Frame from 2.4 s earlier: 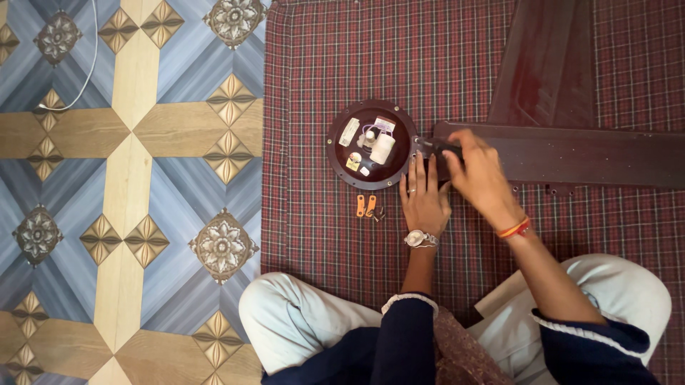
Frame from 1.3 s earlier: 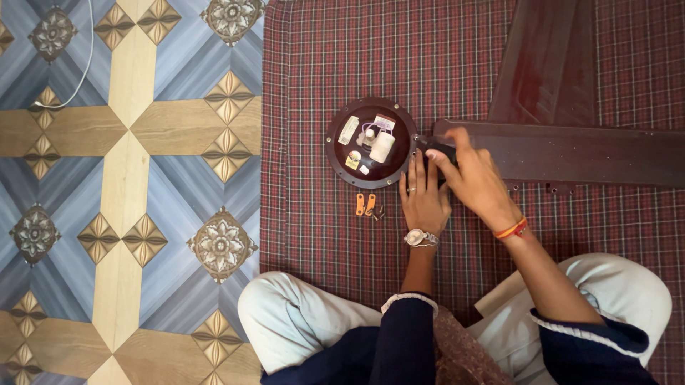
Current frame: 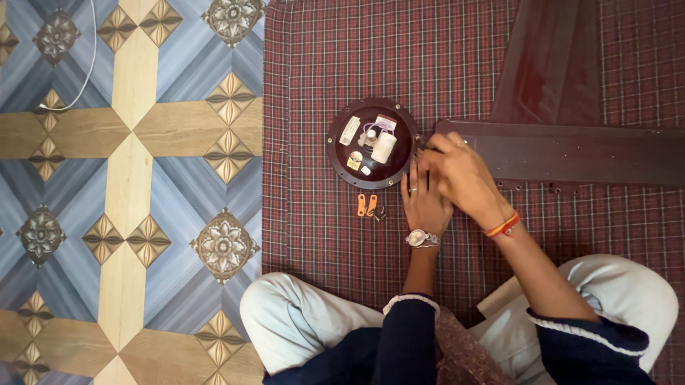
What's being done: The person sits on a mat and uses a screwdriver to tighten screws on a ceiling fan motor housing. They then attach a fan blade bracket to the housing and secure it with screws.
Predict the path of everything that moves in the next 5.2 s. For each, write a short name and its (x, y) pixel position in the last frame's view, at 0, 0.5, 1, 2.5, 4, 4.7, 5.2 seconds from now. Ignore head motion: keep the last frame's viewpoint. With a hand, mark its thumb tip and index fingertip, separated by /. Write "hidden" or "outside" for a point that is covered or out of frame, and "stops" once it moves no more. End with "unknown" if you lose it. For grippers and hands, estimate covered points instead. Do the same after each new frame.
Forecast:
black-handled screwdriver: (430, 148) (446, 146) (445, 142) (427, 136) hidden hidden hidden
right hand: (441, 174)/(427, 165) (455, 155)/(448, 149) (434, 145)/(453, 133) (431, 141)/(441, 132) (430, 146)/(423, 138) (415, 150)/(419, 144) (375, 215)/(378, 207)

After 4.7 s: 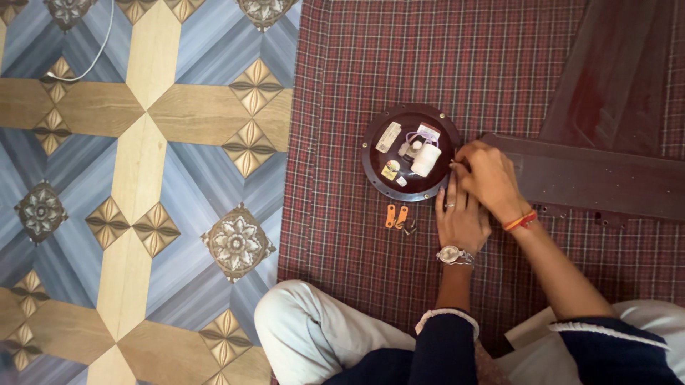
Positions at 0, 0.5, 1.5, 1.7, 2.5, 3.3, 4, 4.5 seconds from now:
black-handled screwdriver: hidden hidden outside outside outside (539, 260) (475, 257) (459, 246)
maroon fan blade: (580, 180) (580, 180) (610, 181) (611, 181) (628, 168) (612, 174) (634, 185) (634, 185)
orange two-hole spacer: hidden hidden hidden hidden (461, 163) (405, 230) (408, 220) (408, 220)
left hand: (483, 206)/(471, 176) (486, 202)/(474, 169) (485, 203)/(472, 173) (484, 203)/(473, 173) (485, 199)/(455, 174) (439, 248)/(400, 235) (439, 248)/(408, 229) (431, 247)/(409, 227)
right hand: (453, 165)/(458, 159) (403, 229)/(406, 221) (523, 220)/(569, 135) (495, 219)/(522, 139) (524, 194)/(565, 117) (523, 217)/(556, 143) (451, 225)/(452, 203) (485, 187)/(477, 182)

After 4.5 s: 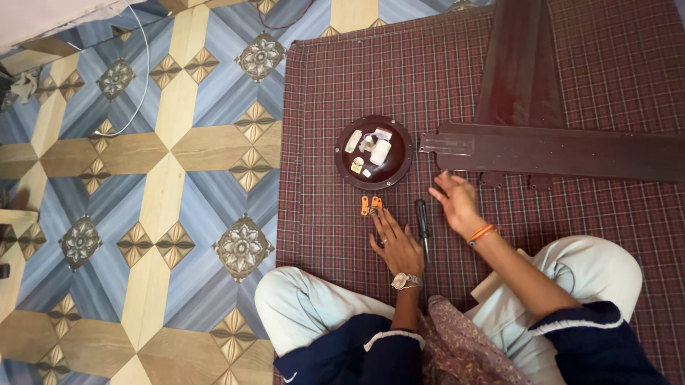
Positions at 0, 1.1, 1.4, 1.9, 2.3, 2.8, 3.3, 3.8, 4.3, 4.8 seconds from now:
maroon fan blade: (554, 151) (571, 97) (568, 88) stops
round maroon fan motor housing: (374, 152) (374, 152) (374, 152) (374, 152) (374, 152) (376, 146) stops
white cloth: (490, 283) (490, 283) (490, 283) (491, 280) (461, 211) (384, 111) (430, 160) (381, 102) (414, 183) (345, 193)
left hand: (405, 226)/(384, 210) (404, 224)/(384, 209) (403, 222)/(383, 206) (409, 224)/(390, 209) (403, 210)/(374, 194) (392, 183)/(356, 155) (384, 170)/(358, 136) (383, 169)/(355, 137) (384, 169)/(357, 140) (346, 190)/(338, 180)
right hand: (445, 175)/(441, 175) (520, 155)/(529, 152) (515, 154)/(544, 145) (495, 252)/(495, 248) (478, 204)/(487, 187) (401, 119)/(390, 113) (435, 156)/(433, 158) (397, 117)/(387, 112) (412, 176)/(408, 172) (409, 219)/(402, 208)

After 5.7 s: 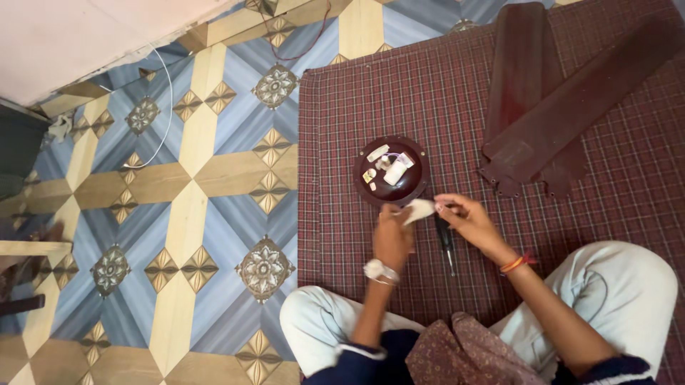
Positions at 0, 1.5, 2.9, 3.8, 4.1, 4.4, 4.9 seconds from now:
white cloth: (417, 211) (501, 270) stops
orange two-hole spacer: hidden (403, 225) (428, 189) stops
left hand: (408, 222)/(410, 208) (400, 234)/(400, 224) (432, 221)/(429, 202) (424, 223)/(426, 200) (422, 223)/(425, 200) (422, 224)/(425, 200) (419, 228)/(420, 202)
right hand: (439, 211)/(435, 200) (431, 232)/(429, 229) (437, 193)/(435, 195) (436, 191)/(435, 194) (435, 190)/(435, 193) (436, 190)/(435, 193) (443, 183)/(443, 186)

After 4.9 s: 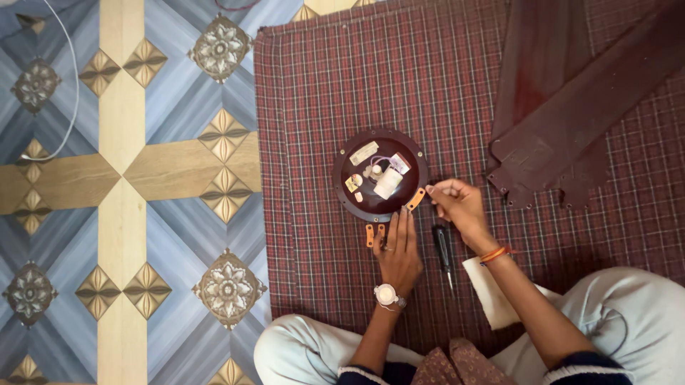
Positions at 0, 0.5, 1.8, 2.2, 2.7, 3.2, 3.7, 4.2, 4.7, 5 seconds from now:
maroon fan blade: (591, 105) (591, 105) (613, 208) (550, 303) (582, 193) (594, 209) (578, 198) (577, 204) (574, 187) (574, 164)
round maroon fan motor housing: (380, 174) (380, 174) (380, 174) (380, 174) (369, 182) (369, 185) (370, 182) stops
orange two-hole spacer: (416, 199) (406, 183) stops
left hand: (405, 242)/(406, 214) (407, 232)/(394, 212) (395, 209)/(403, 209) (364, 229)/(373, 225) (383, 201)/(331, 180) (387, 185)/(365, 166) (391, 177)/(361, 165) (390, 169)/(359, 164) stops
right hand: (431, 190)/(431, 193) (467, 180)/(467, 172) (505, 282)/(522, 196) (556, 326)/(517, 232) (554, 218)/(554, 159) (541, 222)/(544, 163) (538, 222)/(540, 158) (540, 229)/(538, 158) (563, 219)/(542, 152) (553, 197)/(530, 129)

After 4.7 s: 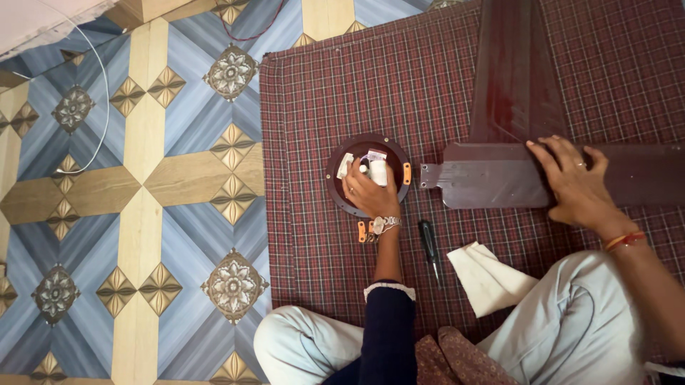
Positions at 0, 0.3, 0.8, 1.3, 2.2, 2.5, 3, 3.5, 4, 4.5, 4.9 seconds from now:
maroon fan blade: (557, 175) (555, 154) (545, 145) (543, 150) (540, 150) (540, 148) (539, 148) (540, 148) (540, 148) (538, 152) (538, 157)
left hand: (384, 164)/(355, 160) (383, 163)/(355, 160) (386, 172)/(348, 174) (423, 197)/(407, 182) (427, 195)/(406, 182) (428, 195)/(406, 182) (425, 197)/(406, 182) (425, 196)/(406, 182) (424, 196)/(407, 182) (429, 206)/(409, 190) (457, 212)/(426, 189)
right hand: (554, 212)/(529, 147) (544, 191)/(517, 126) (536, 182)/(515, 119) (529, 187)/(513, 121) (531, 184)/(510, 121) (531, 185)/(512, 121) (530, 184)/(511, 120) (529, 186)/(510, 122) (528, 186)/(509, 122) (533, 190)/(502, 132) (533, 193)/(495, 140)

